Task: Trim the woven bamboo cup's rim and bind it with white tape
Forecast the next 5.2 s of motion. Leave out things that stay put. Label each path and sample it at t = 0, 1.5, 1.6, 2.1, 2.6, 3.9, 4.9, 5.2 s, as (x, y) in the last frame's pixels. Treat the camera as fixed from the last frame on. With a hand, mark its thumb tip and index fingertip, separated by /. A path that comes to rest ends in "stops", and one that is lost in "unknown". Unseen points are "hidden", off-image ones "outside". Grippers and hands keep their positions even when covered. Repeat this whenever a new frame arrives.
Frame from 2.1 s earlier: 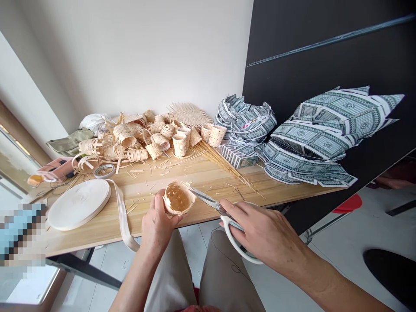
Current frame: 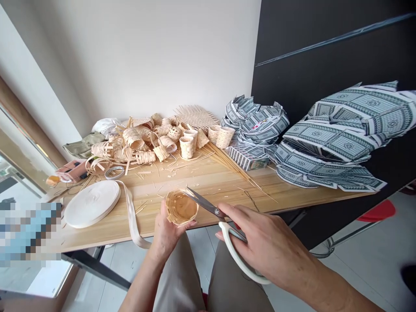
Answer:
small woven bamboo cup: (182, 208) (194, 218) (195, 219) (198, 221) (200, 223) (198, 213) (198, 205) (198, 204)
white-handled scissors: (226, 223) (240, 226) (240, 226) (241, 225) (244, 228) (214, 189) (213, 184) (211, 182)
left hand: (192, 218)/(176, 199) (199, 234)/(187, 201) (199, 235)/(187, 202) (203, 240)/(193, 204) (206, 246)/(196, 205) (200, 232)/(203, 209) (201, 226)/(191, 188) (201, 224)/(192, 187)
right hand: (228, 227)/(220, 218) (236, 232)/(231, 220) (238, 230)/(233, 220) (240, 228)/(233, 218) (242, 231)/(237, 222) (204, 195)/(202, 188) (205, 188)/(201, 183) (205, 189)/(201, 183)

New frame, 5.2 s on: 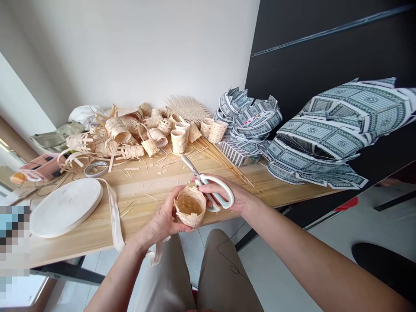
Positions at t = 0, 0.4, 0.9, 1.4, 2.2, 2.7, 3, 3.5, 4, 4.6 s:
white-handled scissors: (205, 182) (217, 185) (216, 189) (217, 189) (215, 189) (215, 189) (214, 192) (217, 194) (214, 192) (239, 226)
left hand: (193, 229)/(184, 187) (194, 228)/(183, 186) (194, 229)/(184, 187) (195, 229)/(184, 189) (196, 227)/(184, 188) (193, 226)/(182, 191) (192, 226)/(183, 190) (189, 225)/(183, 190) (201, 229)/(186, 193) (191, 222)/(175, 194)
right hand: (199, 190)/(193, 183) (205, 194)/(206, 175) (206, 195)/(205, 178) (206, 195)/(206, 179) (207, 195)/(204, 179) (206, 195)/(204, 180) (207, 196)/(204, 181) (207, 195)/(207, 181) (203, 197)/(204, 185) (239, 225)/(228, 213)

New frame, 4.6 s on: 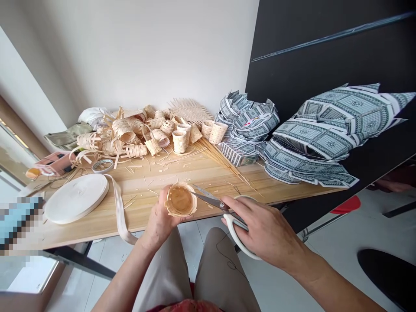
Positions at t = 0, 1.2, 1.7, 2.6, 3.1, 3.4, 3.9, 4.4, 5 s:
small woven bamboo cup: (181, 200) (181, 202) (182, 207) (183, 212) (185, 215) (189, 220) (190, 222) (185, 225) (186, 229)
white-handled scissors: (229, 215) (224, 213) (228, 211) (226, 214) (229, 214) (226, 213) (229, 216) (229, 220) (231, 225)
left hand: (188, 213)/(174, 187) (185, 217)/(172, 191) (189, 224)/(177, 192) unknown
right hand: (229, 214)/(220, 204) (225, 212)/(217, 207) (225, 211)/(217, 204) (222, 215)/(216, 210) (224, 219)/(219, 209) (222, 218)/(218, 209) (224, 221)/(223, 216) (225, 225)/(224, 221) (226, 231)/(225, 225)

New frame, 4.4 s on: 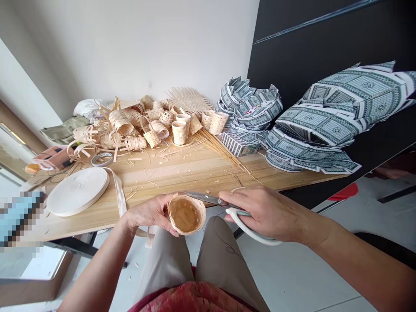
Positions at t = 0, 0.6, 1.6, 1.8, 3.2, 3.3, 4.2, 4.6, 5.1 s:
small woven bamboo cup: (187, 214) (187, 218) (192, 193) (191, 194) (184, 199) (184, 199) (184, 202) (187, 204) (187, 207)
white-handled scissors: (231, 208) (233, 212) (205, 174) (203, 177) (224, 196) (224, 195) (232, 197) (228, 202) (230, 204)
left hand: (181, 235)/(194, 207) (180, 239)/(194, 214) (189, 216)/(186, 179) unknown
right hand: (227, 212)/(226, 209) (228, 218)/(226, 212) (205, 181)/(198, 175) (203, 182)/(197, 174) (224, 197)/(218, 192) (223, 198)/(218, 192) (228, 203)/(225, 196) (220, 209)/(226, 205) (223, 209)/(224, 205)

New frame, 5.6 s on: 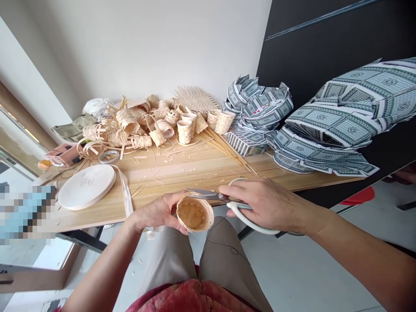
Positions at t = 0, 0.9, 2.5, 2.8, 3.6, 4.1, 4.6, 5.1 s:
small woven bamboo cup: (194, 214) (193, 229) (201, 188) (189, 184) (191, 196) (192, 199) (193, 201) (200, 209)
white-handled scissors: (233, 203) (237, 208) (216, 172) (227, 174) (234, 198) (234, 200) (237, 203) (237, 205)
left hand: (194, 236)/(203, 200) (185, 247)/(206, 222) (201, 212)/(188, 174) (196, 203)/(186, 176) (195, 218)/(190, 183) (196, 222)/(193, 186) (194, 226)/(195, 192) (201, 234)/(202, 200)
right hand: (227, 208)/(223, 200) (233, 214)/(227, 204) (215, 183)/(211, 176) (215, 180)/(218, 177) (228, 206)/(227, 196) (228, 207)/(226, 198) (233, 208)/(231, 204) (233, 211)/(228, 200)

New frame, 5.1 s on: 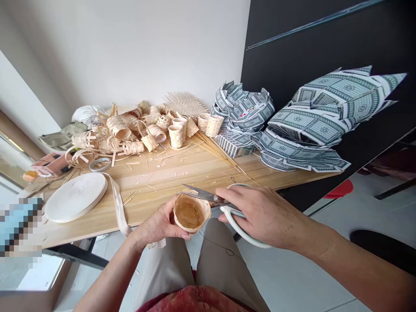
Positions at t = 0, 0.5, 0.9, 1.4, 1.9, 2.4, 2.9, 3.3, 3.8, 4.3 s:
small woven bamboo cup: (192, 212) (191, 214) (190, 217) (194, 220) (194, 221) (191, 225) (192, 232) (186, 236) (183, 232) (189, 212)
white-handled scissors: (226, 206) (228, 209) (229, 211) (229, 212) (230, 215) (230, 214) (225, 218) (226, 222) (232, 212) (235, 195)
left hand: (193, 238)/(194, 204) (190, 241)/(196, 206) (187, 244)/(195, 208) (190, 249)/(198, 208) (190, 252)/(198, 211) (184, 259)/(198, 216) (180, 261)/(200, 223) (168, 270)/(198, 233) (166, 267)/(198, 227) (187, 234)/(188, 197)
right hand: (222, 213)/(218, 202) (223, 216)/(221, 208) (224, 218)/(221, 210) (225, 219)/(222, 209) (226, 221)/(224, 214) (225, 225)/(222, 214) (219, 228)/(219, 221) (220, 231)/(216, 222) (225, 223)/(219, 210) (222, 203)/(220, 191)

